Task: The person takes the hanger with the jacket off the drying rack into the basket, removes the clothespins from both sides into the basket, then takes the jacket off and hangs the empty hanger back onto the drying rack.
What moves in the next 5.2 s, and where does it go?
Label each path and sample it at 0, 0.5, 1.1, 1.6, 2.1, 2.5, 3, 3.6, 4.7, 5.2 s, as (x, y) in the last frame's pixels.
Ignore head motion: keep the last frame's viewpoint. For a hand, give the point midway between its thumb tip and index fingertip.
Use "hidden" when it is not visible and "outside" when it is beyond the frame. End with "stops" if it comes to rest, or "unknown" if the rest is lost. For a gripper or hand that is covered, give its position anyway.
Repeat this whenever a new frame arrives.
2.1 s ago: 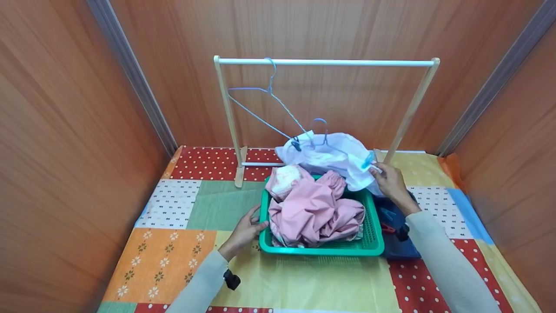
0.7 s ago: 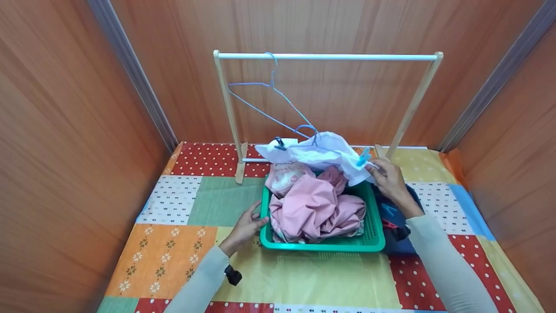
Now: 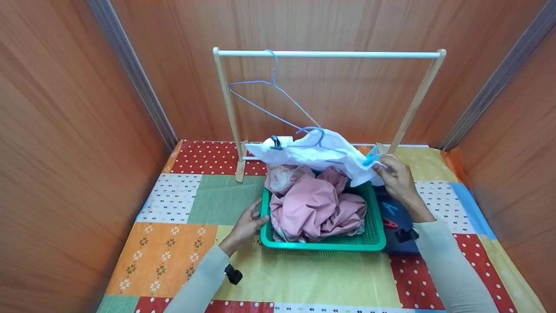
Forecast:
white hooded jacket: (318, 153) (319, 154) (316, 165) (316, 176) stops
blue wire hanger: (319, 151) (322, 153) (320, 167) (317, 178) stops
light blue clothespin: (372, 157) (378, 158) (371, 171) (362, 181) (360, 186) stops
dark teal clothespin: (276, 143) (275, 144) (277, 163) (278, 179) stops
left hand: (261, 207) (261, 207) (260, 207) (260, 208) (260, 210) (256, 208) (255, 188) (268, 189) stops
right hand: (368, 164) (373, 163) (366, 178) (361, 190) (359, 194) (359, 194) (358, 192) (358, 192) (365, 179) (360, 178)

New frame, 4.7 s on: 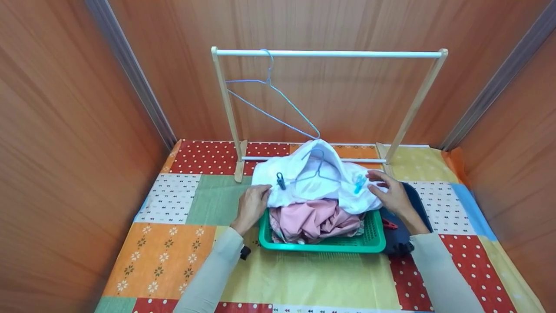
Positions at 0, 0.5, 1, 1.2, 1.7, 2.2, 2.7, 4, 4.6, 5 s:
light blue clothespin: (360, 184) (360, 184) (359, 187) (358, 187) (375, 175) (399, 190) (398, 205) hidden (391, 209) (391, 209)
right hand: (365, 180) (360, 179) (358, 182) (360, 183) (376, 174) (395, 188) (392, 201) (340, 181) (297, 192) (281, 188)

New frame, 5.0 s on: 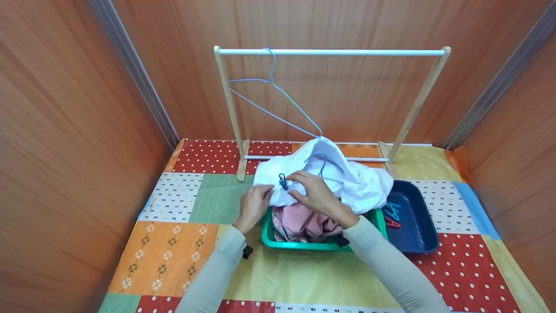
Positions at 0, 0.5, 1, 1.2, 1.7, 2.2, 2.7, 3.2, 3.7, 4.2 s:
dark teal clothespin: (283, 182) (282, 179) (283, 179) (283, 180) (285, 183) (286, 182) (326, 176) (368, 173) (397, 184) (404, 202)
right hand: (283, 186) (276, 179) (275, 179) (276, 180) (276, 178) (278, 180) (316, 176) (357, 172) (386, 179) (395, 198)

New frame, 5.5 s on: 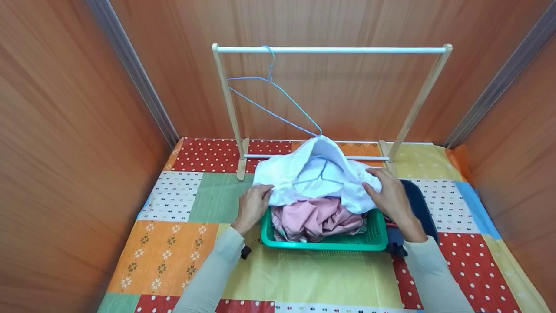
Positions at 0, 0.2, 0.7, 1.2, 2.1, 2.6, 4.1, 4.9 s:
right hand: (361, 178) (352, 177) (337, 181) (336, 182) (348, 188) (359, 190) (381, 191) (381, 200)

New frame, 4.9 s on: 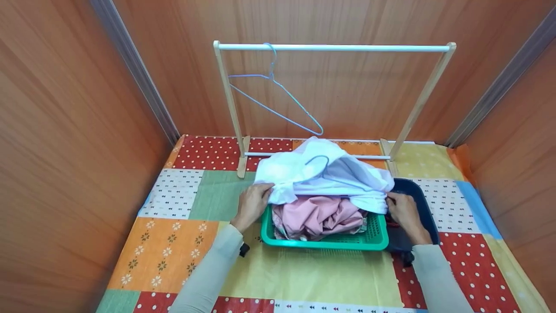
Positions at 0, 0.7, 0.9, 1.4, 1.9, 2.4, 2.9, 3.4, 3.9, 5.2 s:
blue wire hanger: (322, 180) (322, 180) (323, 182) (323, 181) (324, 180) (322, 178) (340, 176) (358, 174) (379, 156) (393, 102)
right hand: (382, 199) (385, 193) (385, 190) (373, 189) (372, 189) (380, 182) (403, 176) (425, 174) (444, 169) (453, 129)

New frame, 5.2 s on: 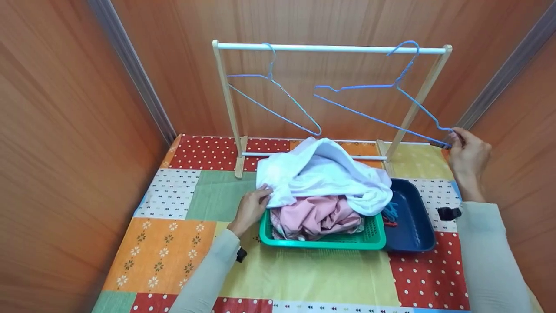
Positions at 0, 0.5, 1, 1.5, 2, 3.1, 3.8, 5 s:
blue wire hanger: (390, 103) (376, 95) (369, 91) (361, 100) stops
left hand: (267, 193) (268, 193) (267, 192) (267, 193) (267, 193) (258, 175) (255, 177) (288, 199)
right hand: (449, 130) (433, 119) (422, 114) (415, 120) (415, 120) (385, 178) (375, 181) (343, 199)

